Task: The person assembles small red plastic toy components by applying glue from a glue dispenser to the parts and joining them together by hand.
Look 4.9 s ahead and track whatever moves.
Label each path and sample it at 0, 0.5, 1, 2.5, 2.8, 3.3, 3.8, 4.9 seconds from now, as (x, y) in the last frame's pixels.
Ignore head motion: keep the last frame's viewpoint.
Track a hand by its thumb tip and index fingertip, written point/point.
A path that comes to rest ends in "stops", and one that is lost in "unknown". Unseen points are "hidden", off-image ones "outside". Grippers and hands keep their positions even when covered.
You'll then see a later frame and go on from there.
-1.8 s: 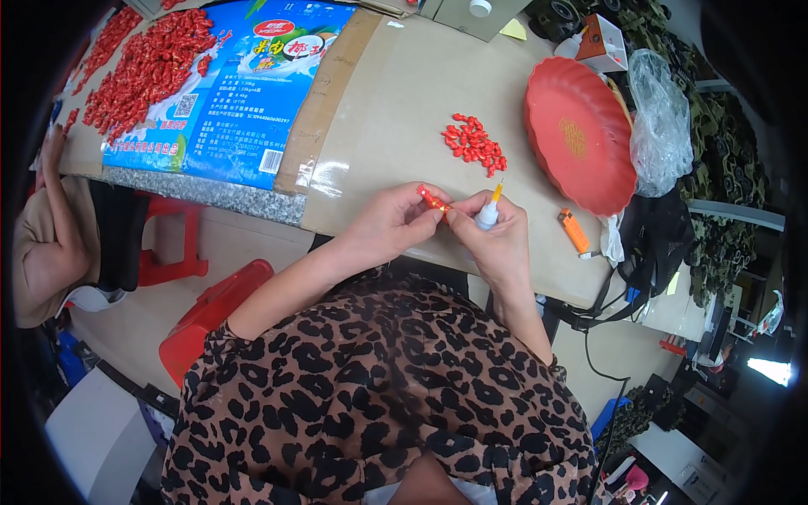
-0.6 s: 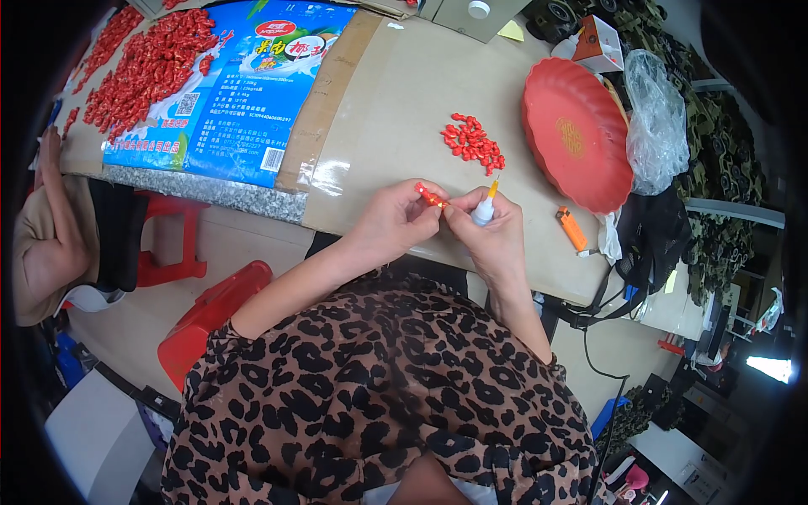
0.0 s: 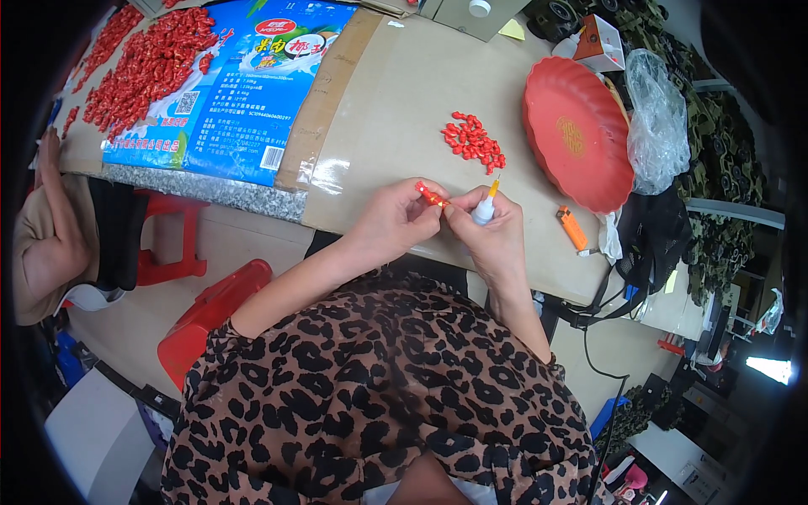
white glue bottle with yellow nozzle: (485, 210) (485, 210) (486, 210) (521, 217) (496, 215) (485, 215) (488, 223) (492, 212)
right hand: (449, 209)/(453, 211) (449, 209)/(453, 211) (450, 211)/(454, 212) (504, 193)/(498, 189) (461, 210)/(467, 199) (448, 215)/(456, 208) (452, 215)/(460, 203) (460, 210)/(462, 211)

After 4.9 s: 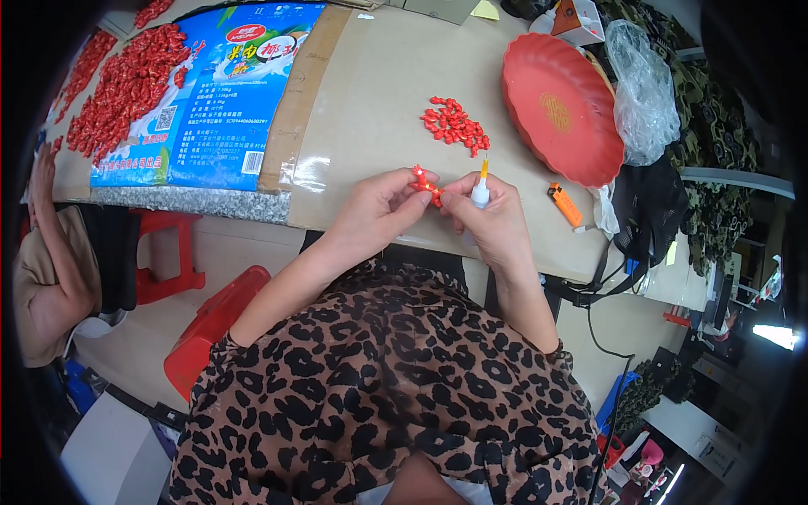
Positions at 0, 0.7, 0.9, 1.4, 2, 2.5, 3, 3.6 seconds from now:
white glue bottle with yellow nozzle: (480, 194) (487, 191) (513, 207) (493, 204) (492, 205) (497, 199) (494, 185) (489, 176)
red plastic toy figure: (427, 187) (432, 184) (440, 180) (456, 58) (461, 67) stops
red plastic toy figure: hidden hidden hidden hidden hidden outside (378, 148) (401, 171)
left hand: (426, 197)/(436, 188) (428, 197)/(436, 193) (434, 186)/(439, 181) (462, 75)/(446, 74) outside outside (392, 152)/(393, 124) (412, 184)/(405, 160)
right hand: (447, 196)/(449, 197) (454, 192)/(458, 191) (505, 182)/(503, 182) (495, 200)/(491, 170) (495, 207)/(500, 175) (508, 198)/(503, 175) (501, 191)/(498, 168) (499, 176)/(498, 163)

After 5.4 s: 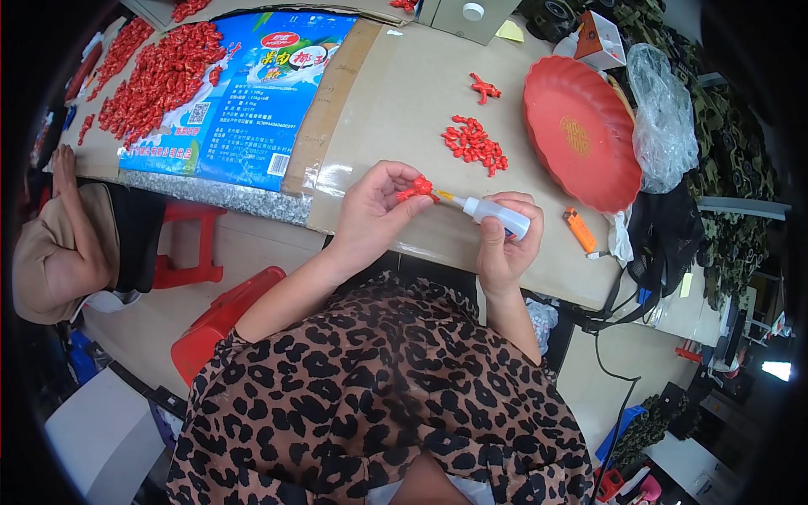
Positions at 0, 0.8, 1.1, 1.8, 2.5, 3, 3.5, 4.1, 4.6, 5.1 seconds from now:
white glue bottle with yellow nozzle: (495, 216) (508, 190) (499, 195) (490, 199) (490, 199) (490, 202) (491, 203) (512, 194) (503, 204) (508, 197)
red plastic toy figure: hidden (423, 181) (418, 194) (412, 199) (411, 198) (411, 197) (412, 196) (423, 185) stops
right hand: (486, 219)/(505, 205) (534, 185)/(518, 178) (515, 188)/(507, 181) (497, 194)/(499, 185) (494, 194)/(498, 184) (490, 197)/(497, 188) (490, 198)/(496, 190) (540, 190)/(522, 185) (514, 195)/(510, 192) (521, 196)/(517, 188)

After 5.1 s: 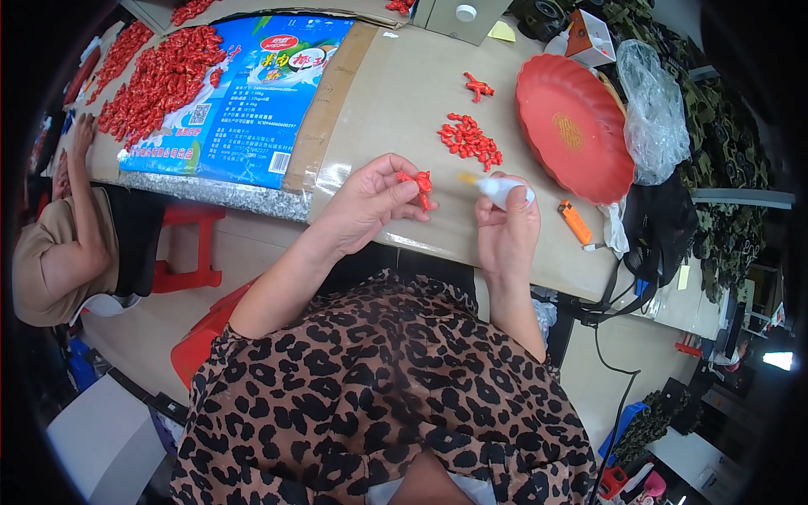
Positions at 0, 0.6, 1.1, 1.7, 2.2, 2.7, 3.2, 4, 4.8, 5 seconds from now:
white glue bottle with yellow nozzle: (502, 191) (521, 189) (505, 171) (506, 213) (496, 223) (493, 224) (489, 225) (488, 216) (483, 212) (484, 209)
red plastic toy figure: (419, 186) (427, 190) (422, 193) (439, 206) (439, 209) (439, 211) (437, 209) (435, 205) stops
small red plastic toy limb: hidden hidden (484, 158) (477, 200) (457, 215) (456, 215) (451, 214) hidden hidden hidden
left hand: (415, 185)/(419, 180) (417, 184)/(420, 181) (415, 188)/(423, 185) (439, 209)/(447, 209) (435, 212)/(446, 210) (436, 215)/(447, 210) (434, 213)/(445, 211) (438, 211)/(449, 204) (436, 218)/(445, 208) (437, 217)/(446, 207)
right hand: (515, 189)/(511, 182) (528, 178)/(529, 168) (490, 168)/(507, 170) (492, 202)/(485, 205) (470, 214)/(469, 220) (468, 212)/(466, 221) (461, 214)/(463, 220) (456, 213)/(455, 210) stops

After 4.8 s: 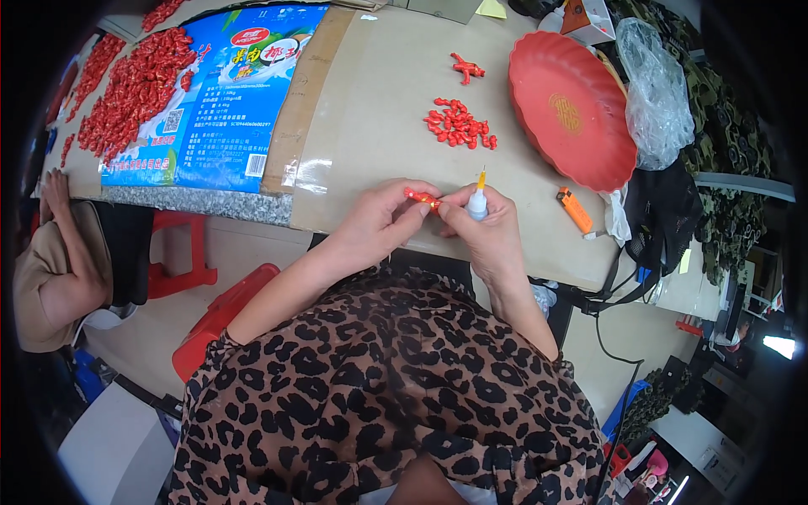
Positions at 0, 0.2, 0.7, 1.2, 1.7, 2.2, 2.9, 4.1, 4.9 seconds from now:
left hand: (426, 211)/(436, 200) (427, 211)/(438, 199) (426, 210)/(437, 198) (424, 212)/(436, 190) (424, 215)/(433, 195) (430, 203)/(437, 196) (431, 201)/(441, 189) (429, 198)/(441, 192) (414, 175)/(426, 189)
right hand: (444, 205)/(446, 207) (445, 201)/(447, 203) (445, 199)/(446, 199) (442, 206)/(447, 199) (439, 206)/(445, 203) (448, 198)/(451, 197) (445, 197)/(448, 196) (443, 195)/(443, 197) (461, 183)/(453, 189)

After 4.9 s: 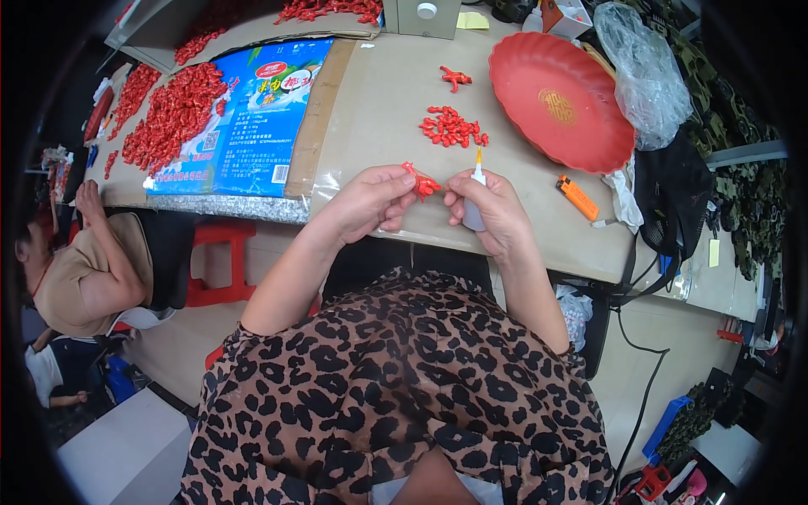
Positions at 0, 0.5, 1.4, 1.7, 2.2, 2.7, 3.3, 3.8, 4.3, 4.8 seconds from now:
white glue bottle with yellow nozzle: (476, 196) (478, 206) (491, 212) (491, 215) (485, 203) (482, 197) (492, 183) (494, 169) (480, 192) (479, 190)
red plastic toy figure: (423, 183) (516, 99) (524, 114) stops
red plastic toy figure: hidden hidden hidden hidden hidden (348, 82) (403, 180) (417, 170) stops
left hand: (414, 176)/(427, 190) (511, 100)/(511, 102) (529, 72)/(529, 66) (528, 100)/(523, 94) (325, 21)/(309, 18) (332, 82)/(359, 77) (406, 186)/(408, 159) (426, 177)/(422, 158) (426, 180)/(422, 160) unknown
right hand: (457, 181)/(451, 187) (452, 207)/(451, 208) (466, 213)/(465, 213) (471, 207)/(470, 211) (498, 195)/(482, 187) (497, 185)/(476, 166) (497, 184)/(496, 169) (506, 164)/(502, 156) (473, 195)/(492, 180) (470, 195)/(489, 181)

